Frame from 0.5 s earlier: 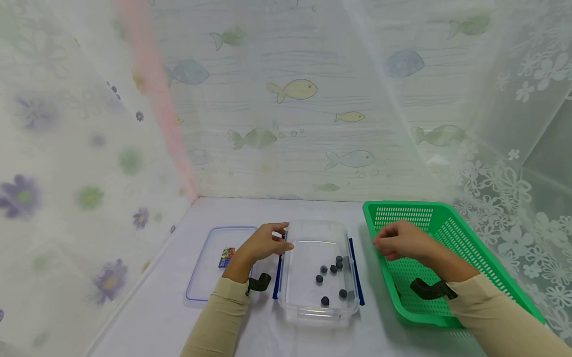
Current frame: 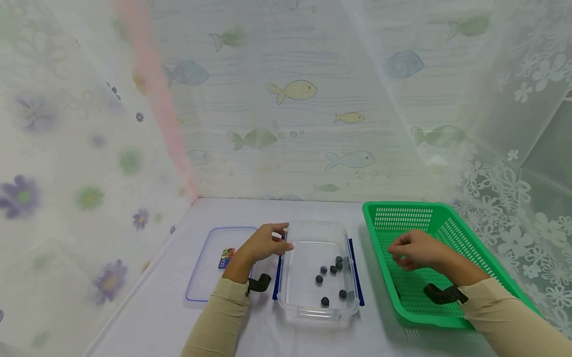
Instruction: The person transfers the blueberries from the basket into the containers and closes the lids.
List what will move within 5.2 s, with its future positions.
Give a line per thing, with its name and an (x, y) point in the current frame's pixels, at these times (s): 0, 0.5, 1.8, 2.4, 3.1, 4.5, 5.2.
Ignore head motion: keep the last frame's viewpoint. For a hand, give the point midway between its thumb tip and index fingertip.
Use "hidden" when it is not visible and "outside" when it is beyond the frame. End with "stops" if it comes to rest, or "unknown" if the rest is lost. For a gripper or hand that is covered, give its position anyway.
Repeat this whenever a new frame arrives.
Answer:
blueberry: hidden hidden hidden hidden (384, 241) (341, 245) (336, 290)
right hand: (387, 255) (392, 272) (386, 272) (387, 263) (379, 241) (336, 244) (336, 244)

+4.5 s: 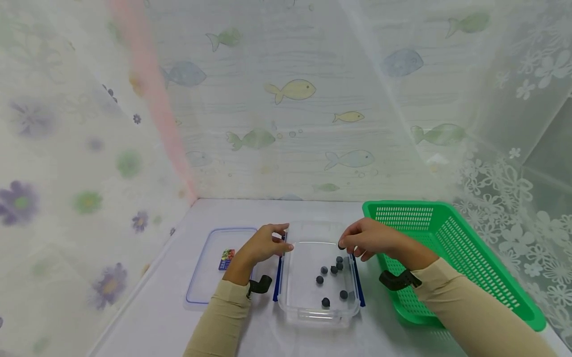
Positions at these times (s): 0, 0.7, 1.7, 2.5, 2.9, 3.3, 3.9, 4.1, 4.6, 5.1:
blueberry: (341, 246) (336, 294) stops
blueberry: (395, 281) (395, 281) (395, 281) (395, 281) hidden hidden hidden hidden hidden (391, 261)
right hand: (337, 245) (337, 244) (364, 247) (389, 265) (392, 269) (391, 277) (388, 276) (387, 274) (385, 270) (385, 256)

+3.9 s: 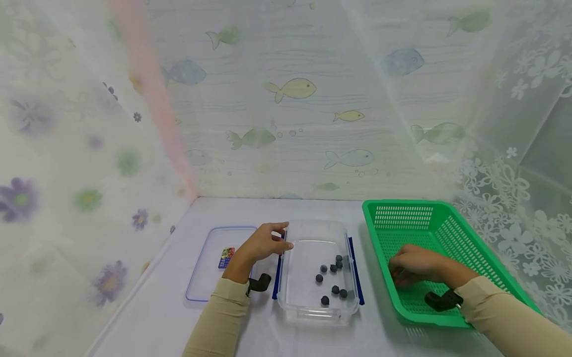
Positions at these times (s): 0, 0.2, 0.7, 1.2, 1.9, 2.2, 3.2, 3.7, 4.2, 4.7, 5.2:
blueberry: hidden hidden hidden (390, 259) (374, 245) (361, 247) (323, 271) stops
left hand: (289, 234) (289, 234) (290, 233) (289, 234) (290, 234) (290, 234) (289, 234) (290, 233) (288, 229) (251, 222) (202, 234)
right hand: (386, 275) (385, 272) (383, 268) (384, 255) (369, 243) (356, 244) (334, 255) (338, 255) (358, 244) (356, 237) (289, 232)

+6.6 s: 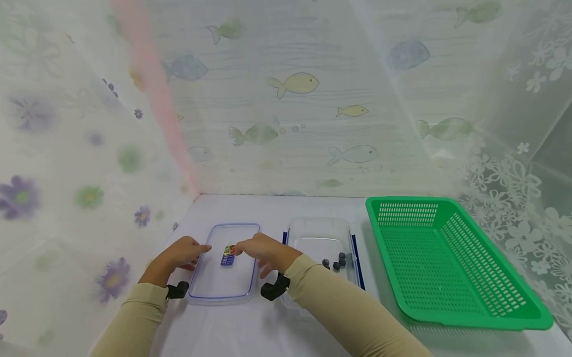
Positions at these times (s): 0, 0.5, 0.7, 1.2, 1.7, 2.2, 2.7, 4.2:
clear lid with blue rim and label: (226, 260) (227, 253) (230, 249) (252, 241) (285, 244) (309, 252) (320, 254) (320, 258)
left hand: (202, 250) (201, 247) (203, 242) (221, 232) (249, 232) (270, 239) (282, 243) (284, 249)
right hand: (242, 247) (243, 246) (246, 244) (274, 235) (310, 237) (332, 244) (341, 248) (351, 259)

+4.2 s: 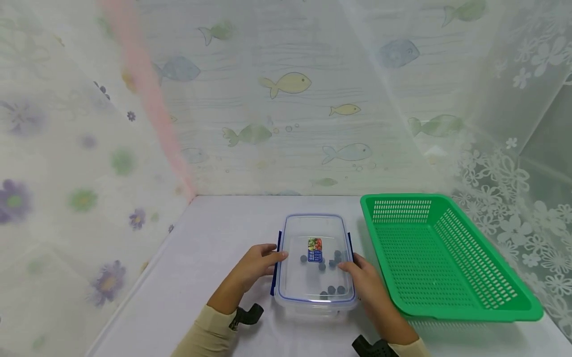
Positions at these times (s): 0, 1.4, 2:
left hand: (280, 249) (284, 233) (283, 231)
right hand: (346, 256) (340, 237) (339, 238)

